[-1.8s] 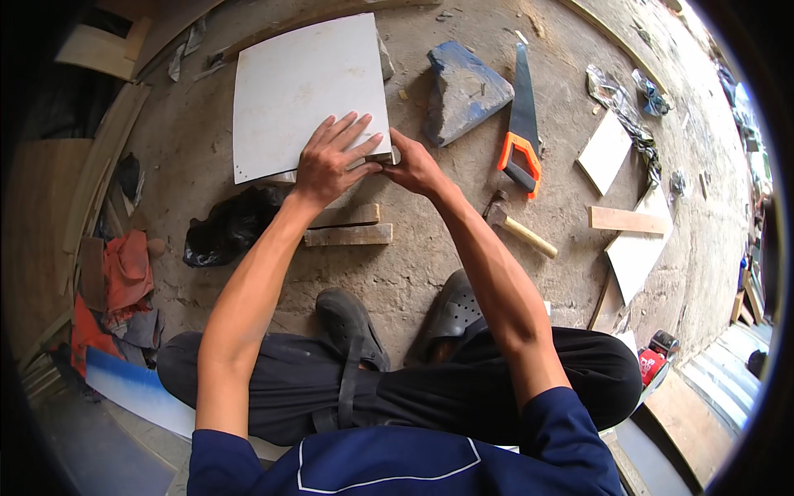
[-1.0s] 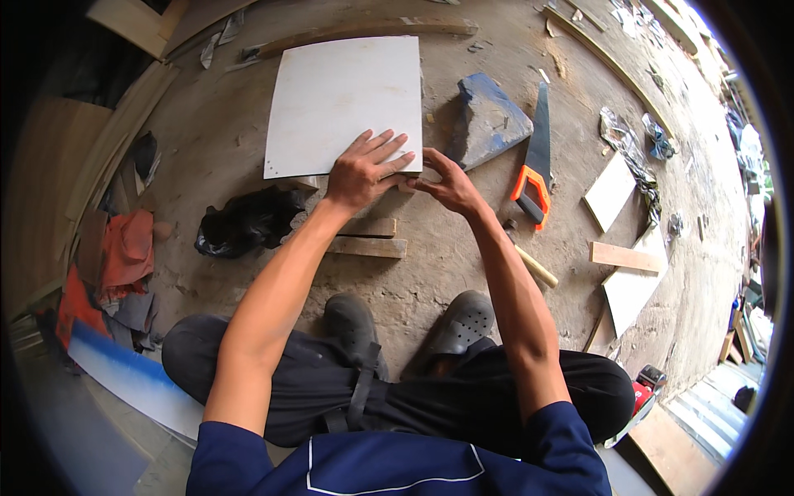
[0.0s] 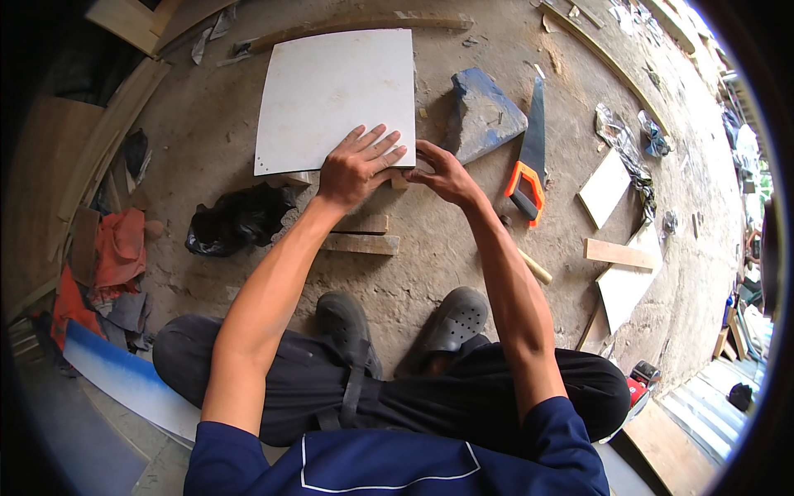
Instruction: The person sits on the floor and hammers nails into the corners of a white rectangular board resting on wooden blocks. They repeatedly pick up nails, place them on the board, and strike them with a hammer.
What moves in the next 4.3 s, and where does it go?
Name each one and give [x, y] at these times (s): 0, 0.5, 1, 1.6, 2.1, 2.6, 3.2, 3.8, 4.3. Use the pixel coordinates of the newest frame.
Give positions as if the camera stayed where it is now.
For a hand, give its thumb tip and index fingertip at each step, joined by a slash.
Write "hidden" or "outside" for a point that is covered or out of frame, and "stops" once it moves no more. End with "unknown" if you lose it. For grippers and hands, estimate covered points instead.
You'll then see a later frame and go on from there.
right hand: [404, 178]/[402, 145] [408, 150]/[402, 150] [411, 149]/[405, 148] [407, 176]/[408, 144] [406, 173]/[409, 141] [404, 185]/[408, 158] [399, 179]/[403, 156] [399, 179]/[398, 155] [392, 183]/[398, 146]

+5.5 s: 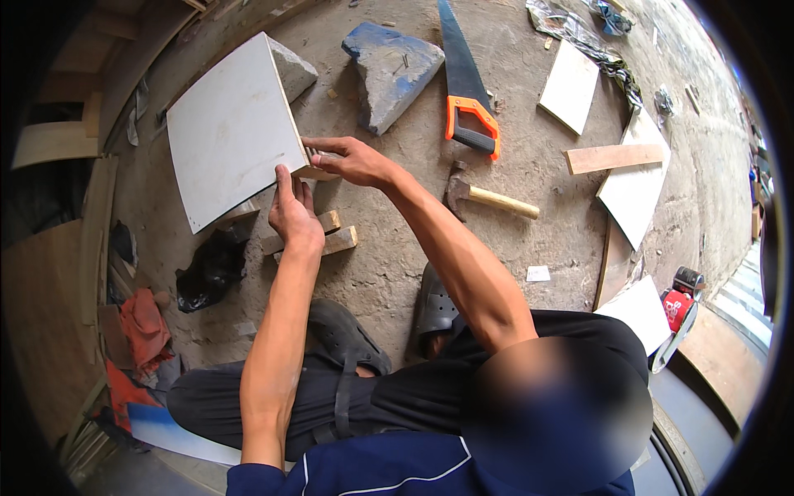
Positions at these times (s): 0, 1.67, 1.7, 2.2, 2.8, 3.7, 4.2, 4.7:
left hand: [278, 168]/[288, 166] [287, 166]/[295, 166] [287, 166]/[295, 166] [291, 165]/[303, 165] [286, 158]/[274, 153] [301, 161]/[296, 145] [295, 168]/[291, 151] [298, 164]/[296, 146]
right hand: [308, 165]/[299, 142] [310, 168]/[308, 143] [310, 166]/[308, 143] [304, 152]/[315, 144] [309, 147]/[316, 143] [416, 77]/[404, 67] [405, 76]/[403, 75] [356, 77]/[349, 71]

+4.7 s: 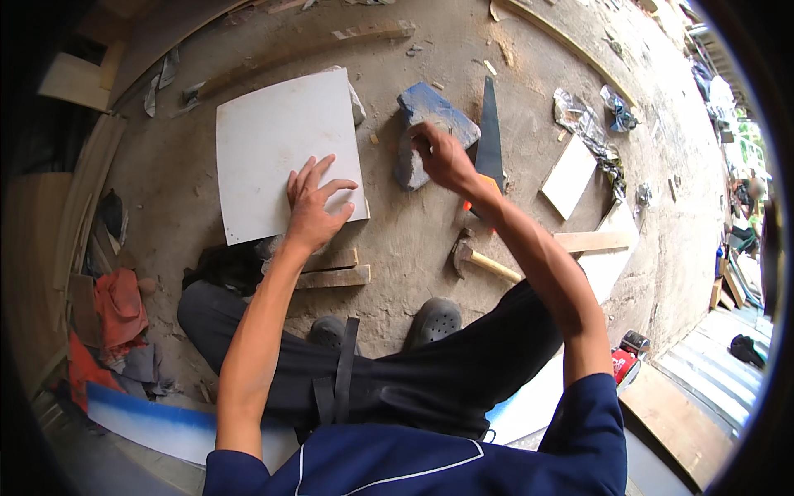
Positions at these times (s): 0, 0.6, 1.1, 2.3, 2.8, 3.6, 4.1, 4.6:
small nail: hidden [369, 192] [364, 197] [356, 200] [363, 205] [351, 213] stops
left hand: [350, 206]/[351, 189] [356, 203]/[358, 191] [353, 203]/[357, 198] [357, 209]/[356, 199] [361, 209]/[361, 202] [346, 215]/[349, 210] stops
right hand: [417, 142]/[412, 134] [375, 196]/[374, 187] [372, 204]/[368, 197] [368, 214]/[360, 201] [441, 208]/[430, 184] [480, 270]/[481, 257] [473, 255]/[479, 243] [357, 225]/[363, 192]

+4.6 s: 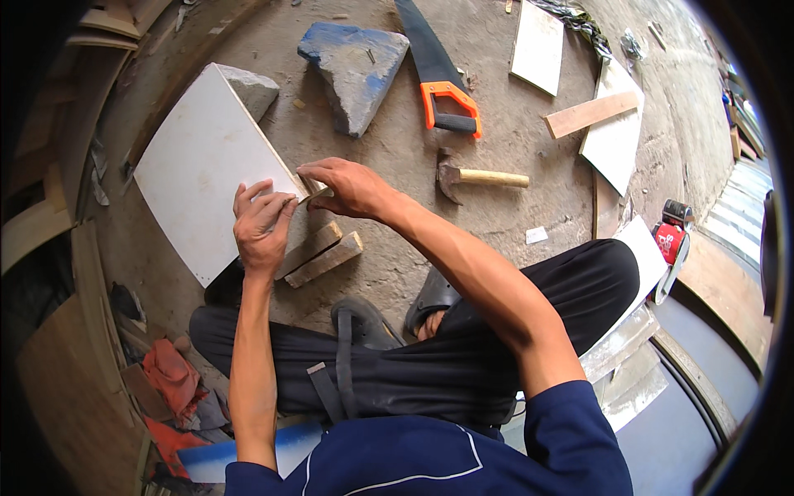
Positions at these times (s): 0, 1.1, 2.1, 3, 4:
claw hammer with wooden handle: [471, 177] [471, 177] [471, 178] [270, 230] [289, 234]
right hand: [312, 206]/[301, 169] [312, 204]/[301, 173] [466, 174]/[467, 169] [317, 211]/[324, 184] [332, 220]/[340, 197]

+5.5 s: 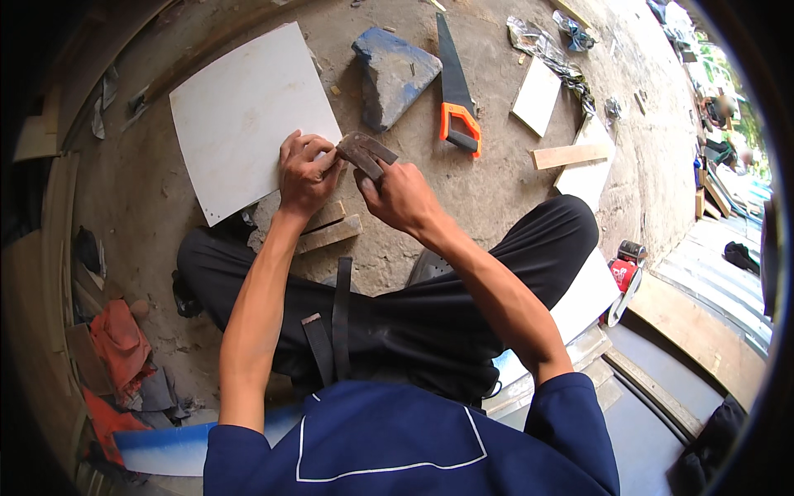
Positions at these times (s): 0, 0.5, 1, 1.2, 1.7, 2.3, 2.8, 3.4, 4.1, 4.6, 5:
large white board: [251, 120] [249, 121] [254, 121] [254, 119] [267, 111] [270, 111] [267, 111] [266, 112] [258, 114] [251, 120] [258, 115]
claw hammer with wooden handle: [367, 157] [364, 153] [386, 134] [391, 135] [383, 171] [353, 152] [355, 152] [356, 152] [386, 145] [371, 149] [365, 149]
left hand: [341, 157]/[340, 152] [340, 158]/[339, 152] [338, 157]/[338, 151] [335, 157]/[337, 151] [328, 168]/[327, 153] [324, 169]/[323, 152] [325, 166]/[325, 154] [326, 160]/[330, 153] [333, 160]/[335, 150] [312, 160]/[311, 164] [315, 159]/[309, 159]
right hand: [363, 180]/[373, 165] [362, 180]/[373, 164] [378, 156]/[380, 142] [384, 156]/[386, 145] [376, 170]/[382, 160] [342, 157]/[336, 148] [336, 163]/[338, 151] [335, 167]/[341, 150] [355, 162]/[355, 131] [341, 167]/[341, 136] [336, 167]/[337, 138]

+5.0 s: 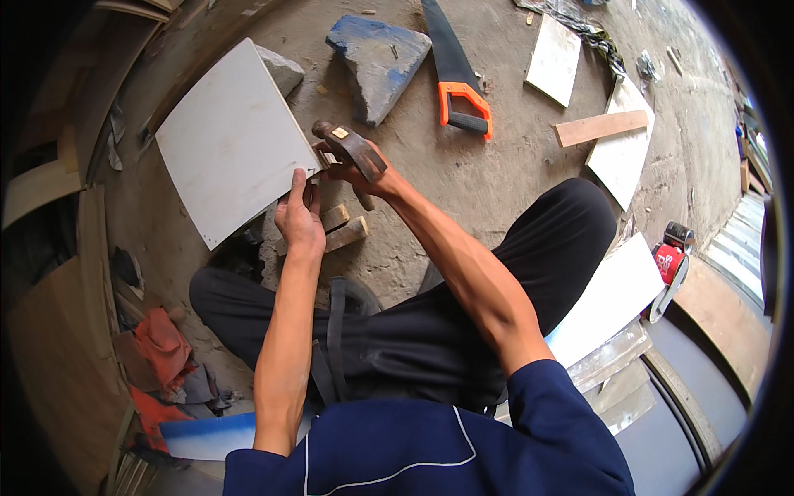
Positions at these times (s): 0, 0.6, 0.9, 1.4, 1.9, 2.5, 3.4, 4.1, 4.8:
left hand: [298, 173]/[296, 172] [298, 170]/[295, 170] [301, 169]/[299, 168] [304, 174]/[311, 176] [321, 175]/[314, 139] [315, 176]/[312, 142] [314, 175]/[311, 145] [319, 181]/[307, 139] [313, 185]/[307, 155]
right hand: [323, 177]/[320, 146] [321, 176]/[319, 149] [331, 168]/[333, 145] [339, 167]/[340, 138] [332, 169]/[334, 142] [325, 165]/[320, 152] [323, 162]/[320, 152] [326, 163]/[325, 153] [331, 171]/[328, 155]

